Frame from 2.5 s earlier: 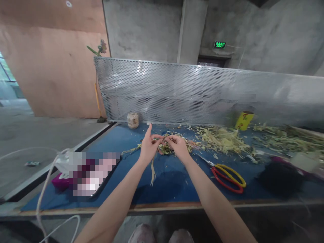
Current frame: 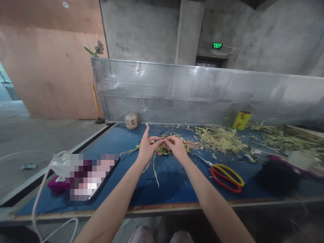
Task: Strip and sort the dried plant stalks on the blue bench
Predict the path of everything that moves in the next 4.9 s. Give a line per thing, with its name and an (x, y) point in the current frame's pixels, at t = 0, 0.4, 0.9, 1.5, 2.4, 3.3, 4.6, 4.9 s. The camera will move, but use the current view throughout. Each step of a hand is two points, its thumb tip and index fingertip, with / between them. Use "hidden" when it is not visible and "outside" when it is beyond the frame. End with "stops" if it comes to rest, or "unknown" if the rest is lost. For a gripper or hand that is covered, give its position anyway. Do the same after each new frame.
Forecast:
dried leafy plant stalk: (163, 141) (161, 142) (161, 143) (162, 145) (163, 144) (159, 146) (164, 143) (166, 143)
right hand: (164, 140)/(164, 142) (163, 141)/(163, 143) (165, 142)/(164, 143) (165, 144)/(165, 145) (166, 143)/(166, 144) (163, 148)/(166, 152) (167, 140)/(167, 141) (166, 140)/(166, 141)

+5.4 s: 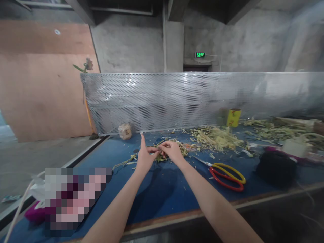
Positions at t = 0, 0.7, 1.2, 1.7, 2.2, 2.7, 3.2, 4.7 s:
dried leafy plant stalk: (159, 150) (155, 153) (155, 155) (152, 155) (152, 153) (157, 153) (159, 152) (160, 155)
left hand: (161, 151)/(141, 135) (156, 148)/(141, 139) (155, 148)/(140, 136) (151, 147)/(142, 143) (155, 149)/(147, 145) (156, 153)/(153, 143) (158, 152)/(158, 144) (159, 153)/(145, 138)
right hand: (159, 147)/(160, 148) (153, 154)/(155, 156) (159, 157)/(160, 165) (158, 161)/(165, 162) (155, 149)/(155, 156) (159, 148)/(161, 147) (160, 148)/(159, 149) (160, 153)/(159, 155)

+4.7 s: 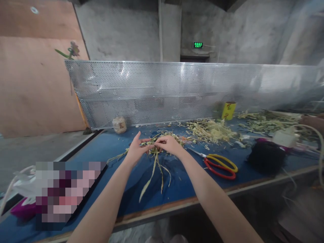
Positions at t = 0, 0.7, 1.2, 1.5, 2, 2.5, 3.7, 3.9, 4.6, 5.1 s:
left hand: (155, 145)/(140, 131) (149, 138)/(137, 128) (155, 143)/(148, 132) (153, 142)/(149, 134) (148, 137)/(149, 143) (152, 143)/(145, 132) (151, 144)/(144, 133) (150, 146)/(144, 130) (152, 144)/(146, 134) (148, 141)/(137, 129)
right hand: (155, 145)/(154, 148) (154, 144)/(153, 143) (154, 141)/(155, 141) (156, 142)/(153, 143) (154, 143)/(153, 144) (155, 142)/(152, 142) (156, 142)/(154, 144) (154, 144)/(155, 145) (156, 143)/(156, 144) (155, 141)/(157, 143)

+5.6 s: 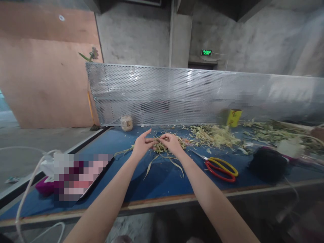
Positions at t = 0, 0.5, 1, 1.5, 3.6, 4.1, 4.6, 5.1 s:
red and yellow scissors: (217, 167) (217, 167) (217, 167) (217, 167) (217, 167) (213, 165) (213, 162) (217, 155)
dried leafy plant stalk: (157, 141) (159, 141) (159, 142) (150, 141) (157, 138) (153, 138) stops
left hand: (158, 142)/(151, 129) (157, 140)/(152, 131) (155, 143)/(149, 132) (148, 141)/(143, 132) (156, 138)/(147, 125) (155, 137)/(147, 125) (152, 138)/(146, 127) (152, 135)/(139, 125)
right hand: (160, 140)/(160, 141) (163, 138)/(163, 140) (167, 138)/(166, 140) (178, 134)/(176, 137) unknown

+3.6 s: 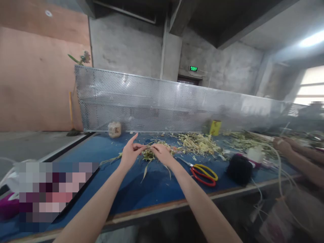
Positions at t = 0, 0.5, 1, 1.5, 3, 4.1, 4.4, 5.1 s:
red and yellow scissors: (199, 172) (197, 172) (197, 169) (199, 162) (161, 165) stops
left hand: (147, 146)/(138, 133) (145, 146)/(138, 134) (142, 146)/(137, 135) (142, 144)/(130, 133) (148, 148)/(135, 132) stops

